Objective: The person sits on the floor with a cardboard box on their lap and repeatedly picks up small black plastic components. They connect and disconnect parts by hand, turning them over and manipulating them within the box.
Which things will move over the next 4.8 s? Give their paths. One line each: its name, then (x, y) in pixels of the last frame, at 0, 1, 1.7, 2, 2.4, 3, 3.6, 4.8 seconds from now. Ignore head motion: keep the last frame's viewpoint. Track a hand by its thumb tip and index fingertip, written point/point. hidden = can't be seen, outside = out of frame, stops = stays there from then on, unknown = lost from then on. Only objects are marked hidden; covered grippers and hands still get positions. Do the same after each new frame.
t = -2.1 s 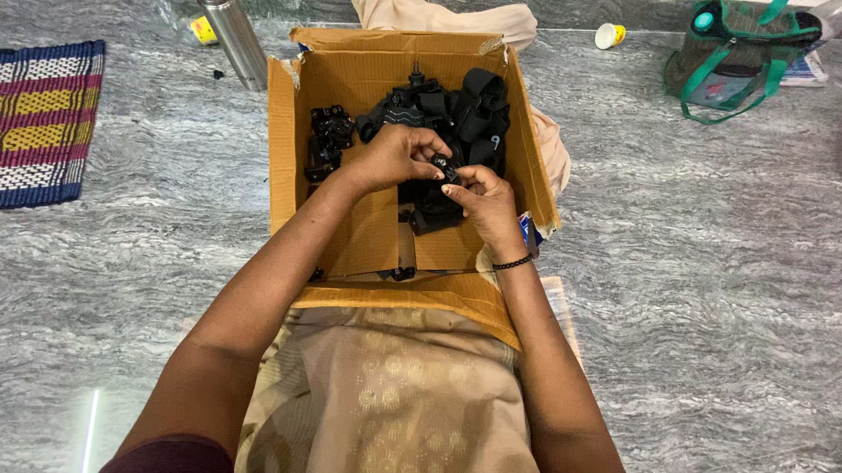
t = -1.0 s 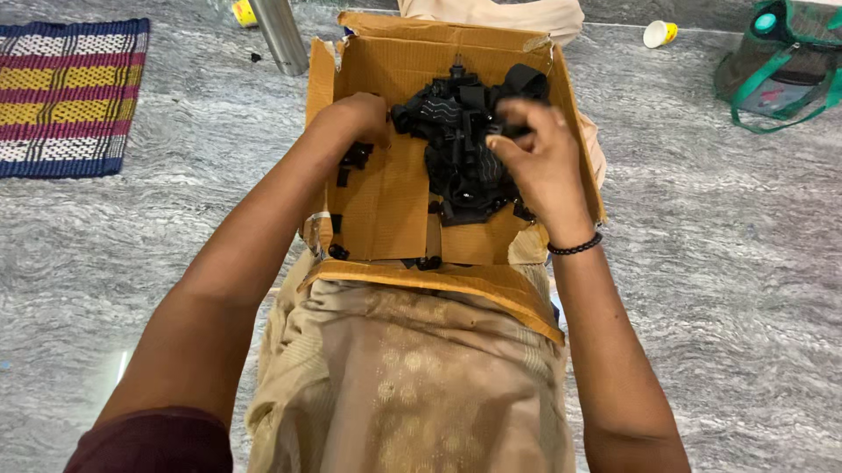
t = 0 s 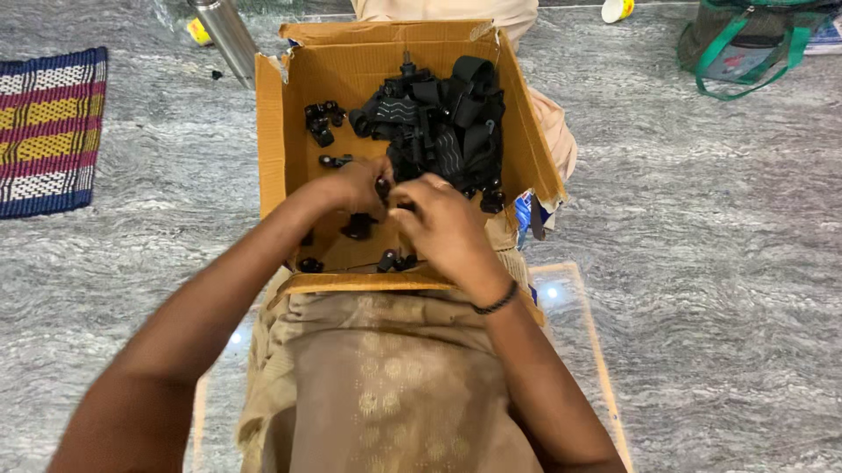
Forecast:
black phone holder clamp: (367, 214) (342, 173) outside (402, 63) (405, 91) (401, 122) (404, 129) (406, 130)
left hand: (383, 219)/(386, 180) (395, 195)/(389, 160) (430, 122)/(439, 42) (423, 137)/(423, 101) (426, 144)/(424, 118) (424, 160)/(424, 120) (422, 168)/(420, 135) (424, 162)/(420, 129)
right hand: (395, 213)/(396, 191) (442, 200)/(435, 174) (457, 128)/(461, 95) (454, 121)/(451, 110) (457, 124)/(453, 129) (446, 134)/(445, 132) (459, 127)/(453, 155) (455, 137)/(447, 144)

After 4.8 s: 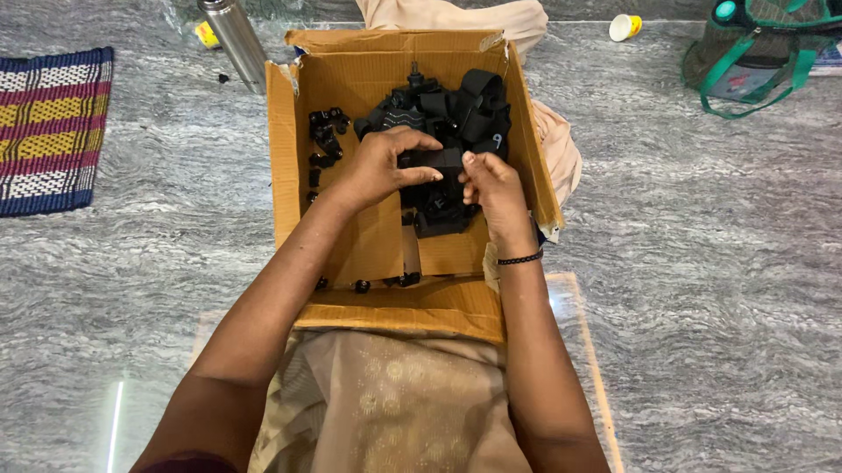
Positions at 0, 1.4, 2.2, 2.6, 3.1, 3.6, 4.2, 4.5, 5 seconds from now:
right hand: (471, 154)/(462, 160) (467, 164)/(467, 157) (472, 161)/(465, 157) (468, 161)/(461, 163) (472, 171)/(473, 156) (467, 167)/(464, 162) (469, 161)/(462, 168) (472, 162)/(461, 167) (467, 178)/(468, 160)

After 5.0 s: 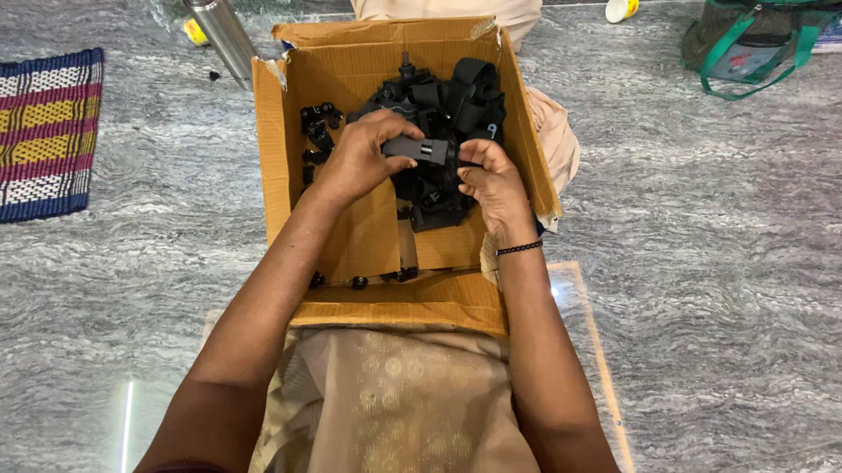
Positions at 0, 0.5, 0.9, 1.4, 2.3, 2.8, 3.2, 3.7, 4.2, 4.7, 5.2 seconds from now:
right hand: (459, 169)/(460, 151) (461, 154)/(452, 160) (457, 159)/(451, 159) (468, 157)/(462, 154) (463, 159)/(460, 154) (465, 156)/(458, 155) (461, 154)/(452, 159) (463, 167)/(463, 152) (476, 147)/(460, 148) (492, 140)/(472, 159) (464, 149)/(454, 158)

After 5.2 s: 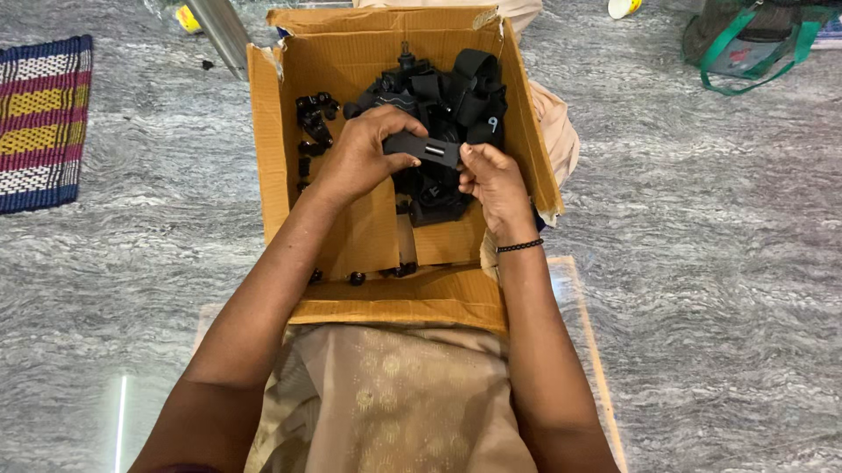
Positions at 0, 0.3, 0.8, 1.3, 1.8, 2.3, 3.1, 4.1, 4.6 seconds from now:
left hand: (419, 166)/(421, 137) (414, 158)/(409, 112) (419, 160)/(412, 120) (418, 158)/(406, 125) (418, 158)/(406, 122) (419, 159)/(408, 122) (414, 125)/(406, 128) (416, 142)/(406, 113) (414, 153)/(407, 119)
right hand: (469, 146)/(459, 154) (479, 148)/(471, 145) (467, 157)/(462, 149) (477, 154)/(472, 152) (467, 156)/(462, 147) (487, 139)/(472, 166) (450, 167)/(439, 164) (486, 142)/(466, 158) (481, 153)/(469, 153)

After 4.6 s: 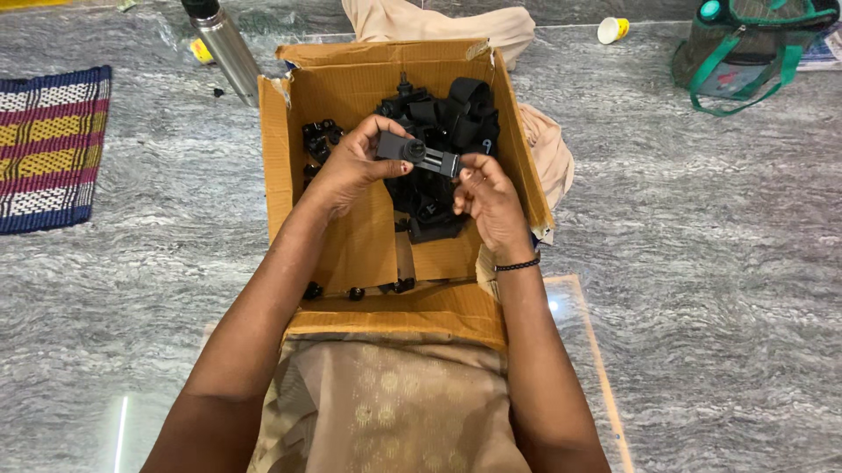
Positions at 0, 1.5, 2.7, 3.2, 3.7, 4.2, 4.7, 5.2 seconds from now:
left hand: (409, 169)/(402, 137) (413, 171)/(413, 138) (417, 180)/(418, 150) stops
right hand: (474, 168)/(462, 169) (470, 159)/(463, 168) (481, 152)/(466, 178) (468, 164)/(459, 175) (479, 155)/(461, 177) (466, 160)/(456, 174) (476, 157)/(461, 176) (469, 158)/(458, 184)

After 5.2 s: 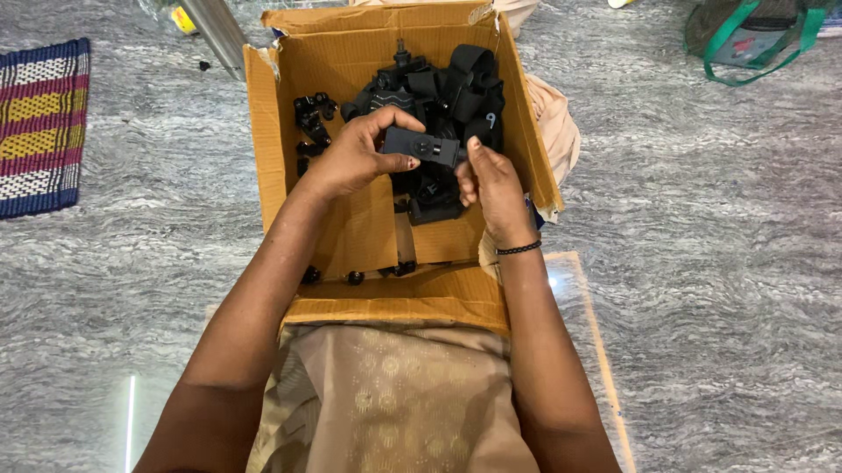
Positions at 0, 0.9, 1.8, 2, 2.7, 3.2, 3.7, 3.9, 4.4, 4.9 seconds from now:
left hand: (419, 165)/(421, 134) (418, 166)/(421, 136) (416, 165)/(419, 132) (417, 166)/(420, 136) (418, 167)/(420, 137) (419, 169)/(421, 138) (418, 166)/(420, 136) (420, 169)/(422, 139) (416, 134)/(418, 150) (424, 129)/(414, 159)
right hand: (473, 139)/(460, 166) (466, 144)/(454, 162) (463, 153)/(456, 157) (475, 132)/(458, 164) (472, 144)/(459, 159) (462, 145)/(451, 170) (464, 148)/(456, 163) (467, 138)/(454, 168) (467, 145)/(453, 170) (461, 147)/(455, 177)

